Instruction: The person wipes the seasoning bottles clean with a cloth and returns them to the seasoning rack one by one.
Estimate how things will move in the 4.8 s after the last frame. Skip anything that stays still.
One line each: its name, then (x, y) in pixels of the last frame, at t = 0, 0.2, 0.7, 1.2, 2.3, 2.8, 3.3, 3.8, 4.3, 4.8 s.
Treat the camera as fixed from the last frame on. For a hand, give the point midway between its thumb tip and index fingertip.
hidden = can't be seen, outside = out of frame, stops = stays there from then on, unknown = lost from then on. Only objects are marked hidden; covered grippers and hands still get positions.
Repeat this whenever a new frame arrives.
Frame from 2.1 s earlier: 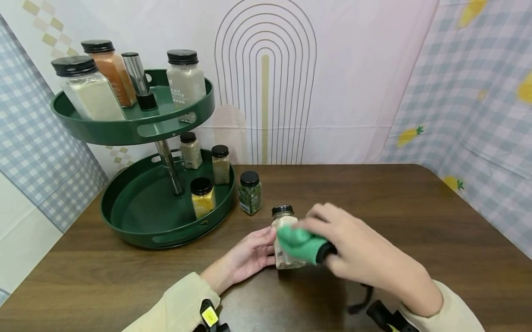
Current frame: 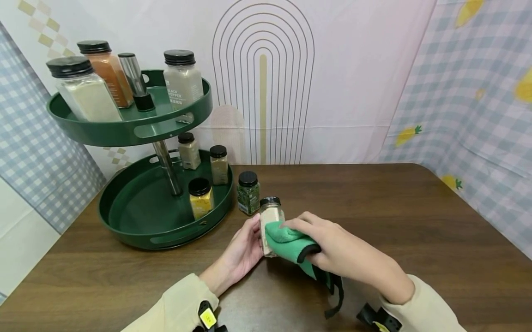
green cleaning cloth with black trim: (295, 246) (298, 257) (305, 236) (307, 228) (323, 228) (304, 234) (318, 221) (308, 240) (319, 219) (297, 239)
right hand: (299, 238) (302, 246) (306, 220) (308, 217) (329, 221) (318, 226) (328, 214) (321, 229) (329, 213) (310, 231)

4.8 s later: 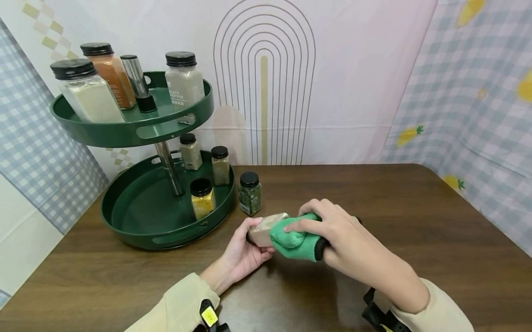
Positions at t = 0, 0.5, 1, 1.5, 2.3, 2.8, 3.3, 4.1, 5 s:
green cleaning cloth with black trim: (298, 240) (319, 217) (300, 247) (311, 219) (302, 244) (307, 254) (308, 228) (324, 247) (303, 243)
right hand: (311, 232) (327, 212) (299, 228) (316, 214) (308, 235) (321, 246) (323, 218) (336, 236) (318, 237)

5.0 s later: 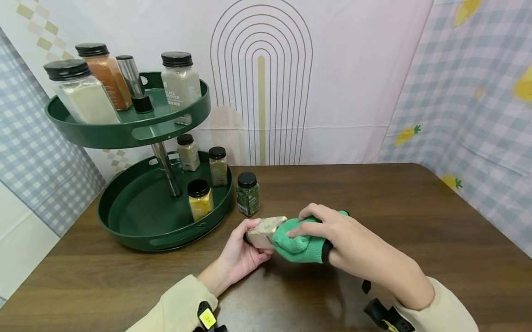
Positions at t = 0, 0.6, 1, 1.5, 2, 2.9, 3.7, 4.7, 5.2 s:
spice jar of pale beige powder with black lid: (264, 232) (274, 228) (270, 227) (269, 221) (272, 226) (272, 222) (270, 223) (240, 209) (181, 198)
green cleaning cloth with black trim: (301, 243) (320, 226) (309, 228) (310, 234) (309, 224) (316, 214) (318, 231) (341, 249) (341, 249)
left hand: (267, 223) (267, 219) (266, 216) (260, 213) (264, 215) (265, 215) (262, 214) (247, 197) (195, 184)
right hand: (316, 238) (333, 219) (318, 220) (319, 229) (319, 216) (327, 213) (327, 225) (286, 233) (207, 241)

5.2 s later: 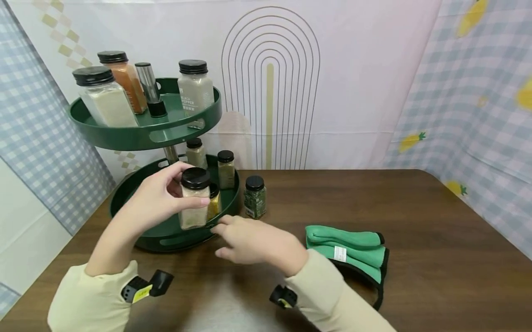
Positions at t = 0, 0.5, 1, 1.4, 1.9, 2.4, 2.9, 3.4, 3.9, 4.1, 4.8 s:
spice jar of pale beige powder with black lid: (194, 198) (175, 203) (179, 206) (185, 208) (191, 208) (199, 207) (204, 206) stops
green cleaning cloth with black trim: (349, 252) (349, 252) (349, 252) (349, 252) (349, 252) (349, 252) (349, 252) (349, 252) (349, 252) (349, 252) (329, 244)
left hand: (207, 186) (183, 190) (187, 193) (195, 199) (201, 202) (208, 203) (209, 201) (211, 199) (246, 192) (257, 203) (261, 197)
right hand: (217, 241) (198, 242) (201, 238) (204, 236) (219, 225) (220, 225) (227, 220) (229, 219) (266, 197) (302, 206) (334, 245)

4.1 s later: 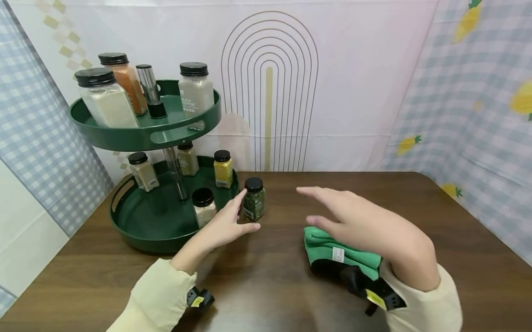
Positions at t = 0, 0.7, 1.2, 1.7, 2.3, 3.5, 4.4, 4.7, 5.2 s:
spice jar of green herbs with black lid: (254, 199) (257, 200) (258, 210) (278, 232) (283, 245) (293, 252) (297, 251) (288, 247) (291, 243)
green cleaning cloth with black trim: (341, 254) (328, 245) (330, 240) (323, 221) (315, 226) (316, 226) (333, 218) (320, 229) (337, 222)
left hand: (256, 204) (260, 198) (265, 205) (285, 226) (295, 235) (304, 250) (302, 254) (298, 247) (296, 246)
right hand: (301, 206) (332, 246) (331, 236) (327, 211) (322, 220) (324, 221) (338, 212) (327, 222) (340, 215)

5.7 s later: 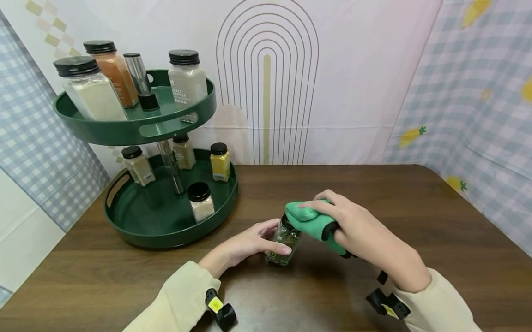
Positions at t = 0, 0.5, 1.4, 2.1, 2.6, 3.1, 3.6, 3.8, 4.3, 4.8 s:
spice jar of green herbs with black lid: (285, 241) (286, 238) (286, 239) (284, 242) (286, 240) (284, 246) (299, 248) (300, 248) (292, 246) (288, 242)
green cleaning cloth with black trim: (315, 223) (322, 212) (322, 208) (307, 224) (328, 227) (305, 229) (314, 224) (319, 222) (315, 224) (318, 230)
left hand: (293, 239) (294, 239) (294, 239) (294, 239) (295, 239) (295, 236) (308, 247) (306, 250) (301, 246) (296, 242)
right hand: (322, 212) (329, 206) (330, 204) (315, 217) (334, 218) (312, 223) (322, 217) (328, 217) (327, 213) (328, 223)

